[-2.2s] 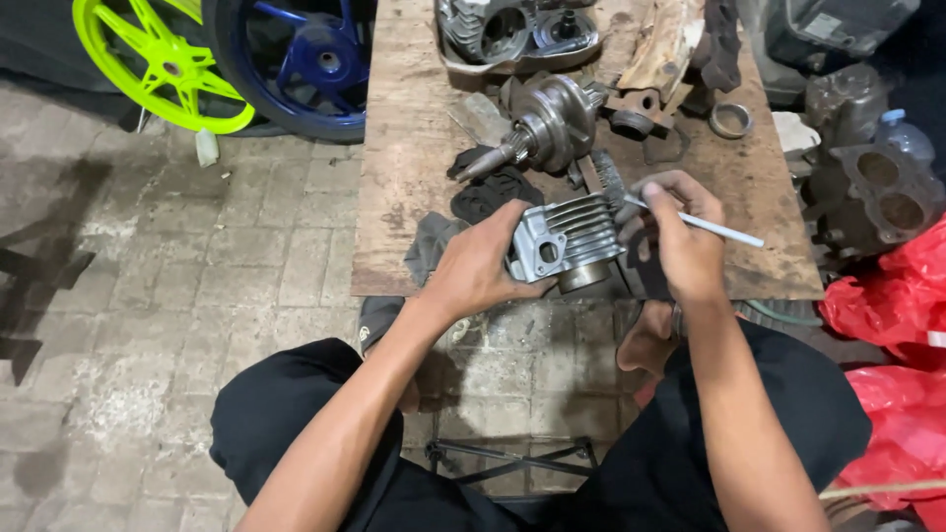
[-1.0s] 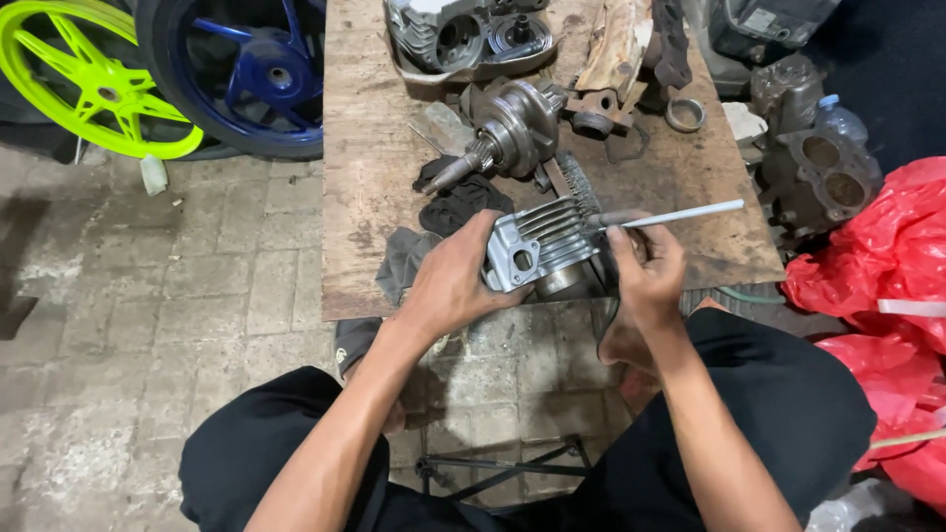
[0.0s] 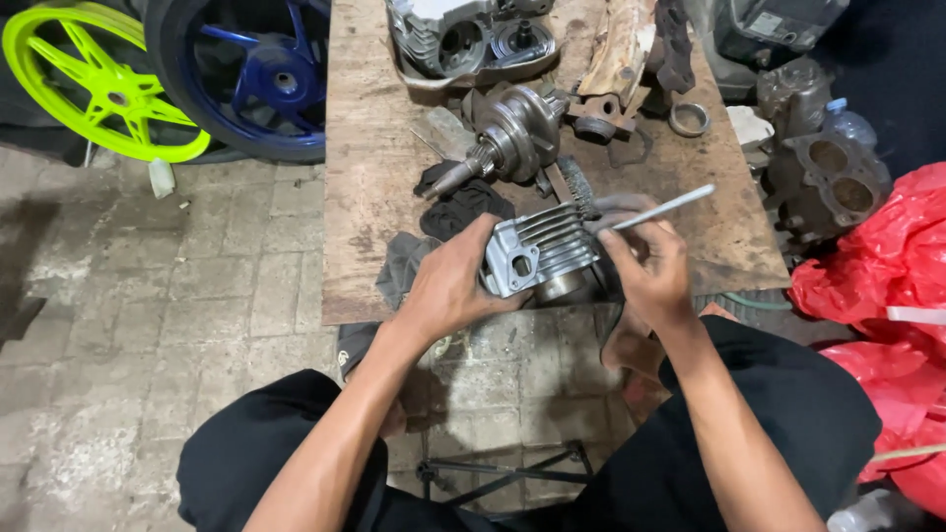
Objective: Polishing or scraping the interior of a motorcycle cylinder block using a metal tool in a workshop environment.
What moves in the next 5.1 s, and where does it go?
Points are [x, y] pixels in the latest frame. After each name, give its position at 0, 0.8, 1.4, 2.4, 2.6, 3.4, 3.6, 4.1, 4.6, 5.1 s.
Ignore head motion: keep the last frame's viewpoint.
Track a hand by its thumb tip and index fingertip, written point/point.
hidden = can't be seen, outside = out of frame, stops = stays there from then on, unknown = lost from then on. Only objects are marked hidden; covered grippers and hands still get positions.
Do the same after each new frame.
thin metal scraping tool: [647, 214] [680, 211] [662, 228] [689, 221] [665, 224] [679, 236] [698, 214] [641, 216] [622, 232] [614, 230]
left hand: [527, 293]/[504, 231] [519, 288]/[500, 230] [522, 288]/[503, 230] [525, 290]/[502, 230] [523, 290]/[501, 228] [522, 296]/[504, 233] [522, 297]/[507, 232] [527, 313]/[515, 239] [522, 308]/[511, 234] [524, 300]/[504, 230]
right hand: [598, 229]/[593, 227] [688, 185]/[697, 223] [648, 190]/[620, 222] [666, 193]/[635, 218] [640, 193]/[612, 232] [672, 196]/[653, 203] [703, 178]/[664, 189] [642, 174]/[631, 217] [627, 197]/[612, 235] [636, 195]/[616, 228]

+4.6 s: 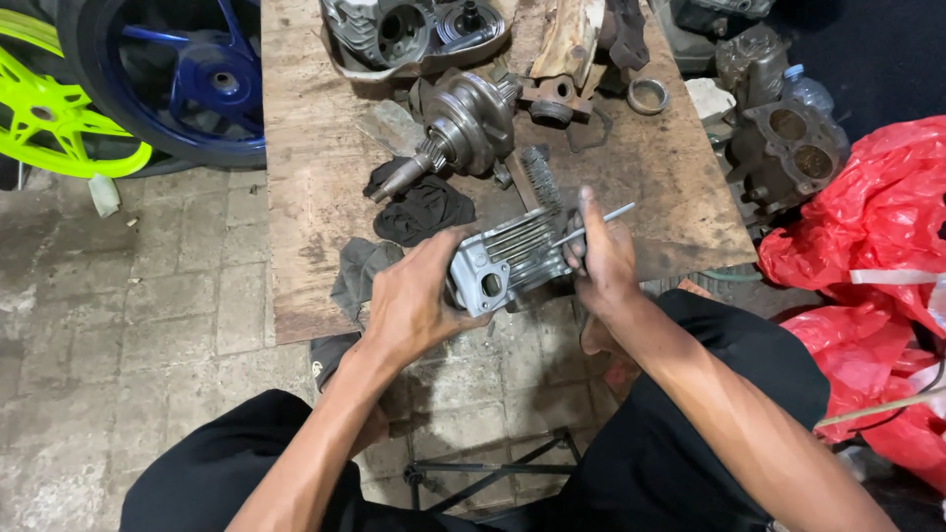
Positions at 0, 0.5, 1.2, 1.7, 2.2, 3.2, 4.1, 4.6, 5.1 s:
silver finned cylinder block: [507, 266] [505, 257] stops
thin metal scraping tool: [590, 226] [582, 224] [579, 213] [581, 197] [574, 174] [569, 193] [590, 191] [575, 190] [563, 207]
left hand: [489, 315]/[471, 237] [490, 307]/[464, 234] [488, 307]/[465, 234] [485, 301]/[457, 235] [491, 303]/[456, 237] [487, 302]/[454, 239] [488, 312]/[458, 241] stops
right hand: [591, 189]/[579, 229] [602, 186]/[584, 222] [583, 171]/[573, 210] [568, 163]/[581, 183] [546, 141]/[573, 174] [555, 148]/[567, 197] [562, 190]/[536, 185] [546, 190]/[540, 217] [528, 201]/[525, 200]

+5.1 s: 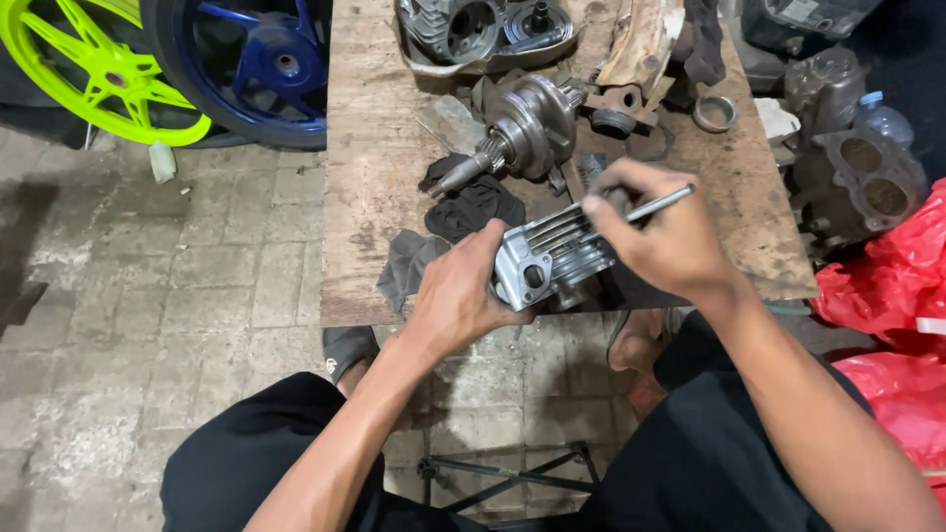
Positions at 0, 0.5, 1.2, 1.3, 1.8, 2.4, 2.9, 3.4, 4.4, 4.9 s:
silver finned cylinder block: [551, 259] [550, 260] [545, 261] [543, 263] [558, 256] [555, 259] [538, 238] [539, 239] [549, 254] [558, 253]
thin metal scraping tool: [631, 217] [635, 207] [610, 222] [602, 234] [677, 179] [672, 185] [671, 188] [644, 174] [627, 184] [660, 167]
left hand: [538, 315]/[504, 248] [532, 309]/[505, 246] [535, 317]/[507, 242] [536, 320]/[505, 241] [542, 313]/[511, 233] [545, 316]/[517, 234] [526, 290]/[492, 223] [521, 280]/[491, 220] [540, 301]/[503, 239] [535, 312]/[504, 238]
right hand: [594, 208]/[590, 206] [700, 168]/[636, 228] [665, 189]/[613, 237] [634, 212]/[594, 255] [766, 128]/[684, 187] [735, 126]/[703, 166] [746, 138]/[715, 167] [709, 124]/[698, 152] [689, 118]/[665, 160] [719, 112]/[663, 145]

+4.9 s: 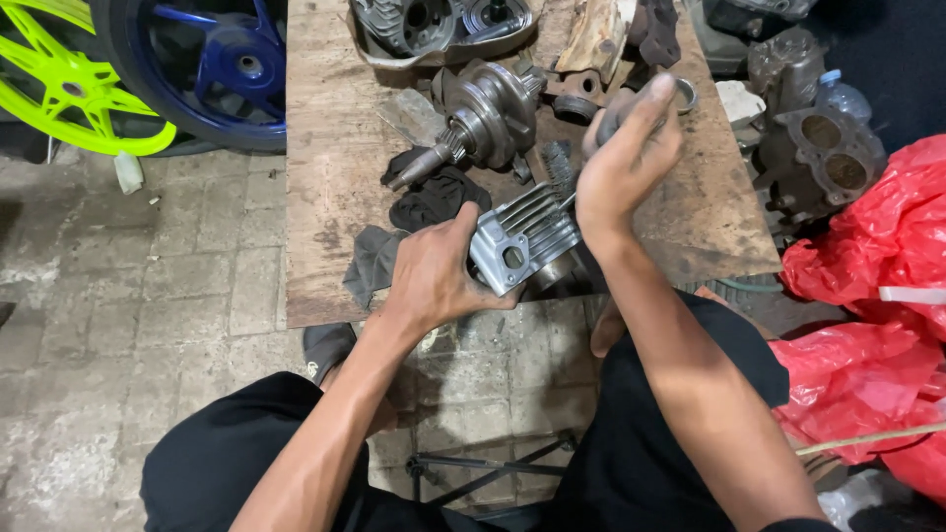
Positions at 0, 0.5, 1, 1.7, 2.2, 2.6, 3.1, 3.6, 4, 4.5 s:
thin metal scraping tool: [613, 149] [561, 177] [558, 164] [584, 161] [589, 156] [578, 153] [584, 141] [574, 135] [588, 135] [586, 133]
right hand: [662, 93]/[615, 129] [593, 130]/[557, 186] [596, 117]/[558, 177] [615, 130]/[592, 165] [635, 121]/[593, 168] [624, 96]/[587, 145] [622, 96]/[587, 141] [605, 88]/[572, 137] [627, 76]/[598, 129] [619, 82]/[584, 126]

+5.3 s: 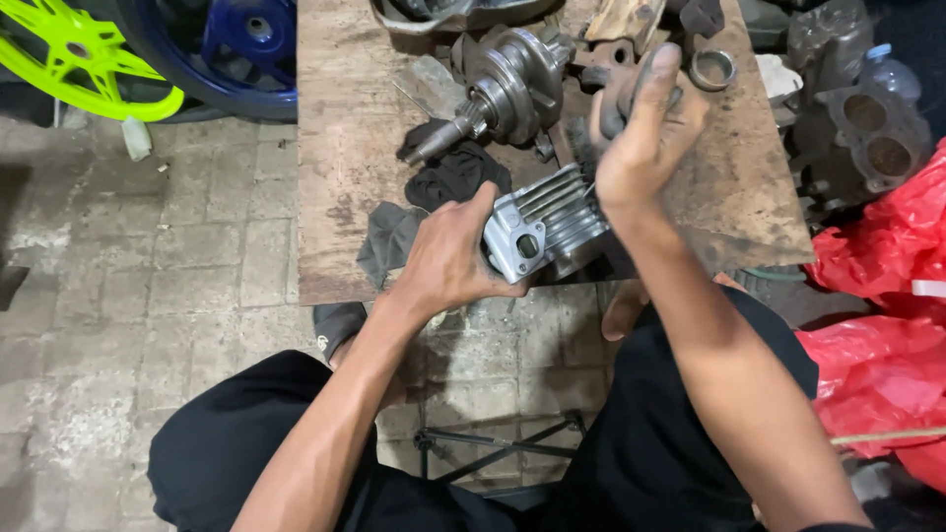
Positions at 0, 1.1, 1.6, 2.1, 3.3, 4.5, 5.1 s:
thin metal scraping tool: [627, 124] [618, 150] [590, 144] [559, 134] [619, 138] [625, 135] [635, 130]
left hand: [514, 289]/[492, 216] [532, 298]/[500, 219] [517, 299]/[494, 227] [519, 296]/[496, 219] [536, 294]/[498, 218] [525, 295]/[498, 215] [519, 284]/[494, 211]
right hand: [666, 67]/[627, 124] [668, 102]/[618, 167] [612, 93]/[591, 155] [560, 74]/[560, 145] [657, 50]/[618, 129] [645, 71]/[610, 107] [672, 68]/[629, 115]

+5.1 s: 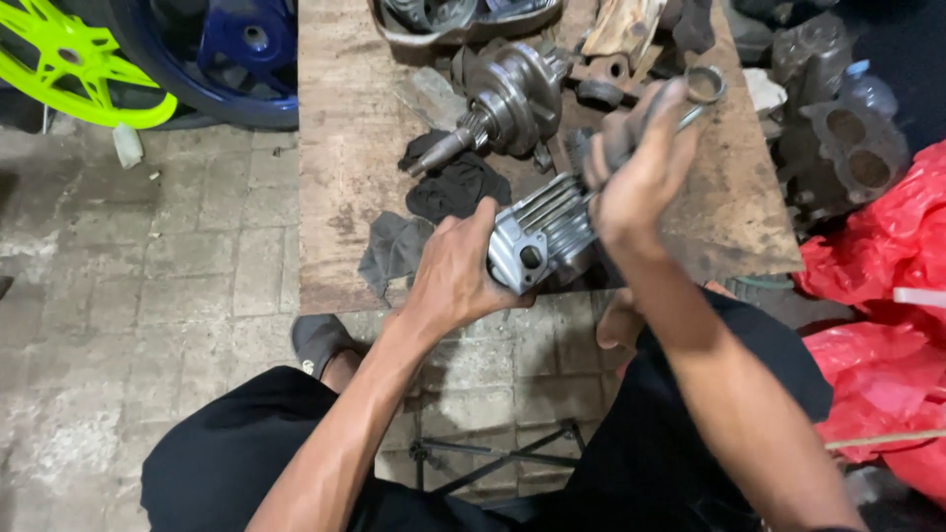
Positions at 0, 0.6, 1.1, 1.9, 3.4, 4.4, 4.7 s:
thin metal scraping tool: [645, 155] [612, 191] [623, 159] [599, 206] [634, 140] [591, 150] [629, 145]
right hand: [683, 98]/[639, 140] [628, 159]/[595, 194] [654, 99]/[613, 144] [636, 161]/[591, 208] [654, 73]/[625, 132] [587, 90]/[568, 146] [639, 79]/[609, 138]

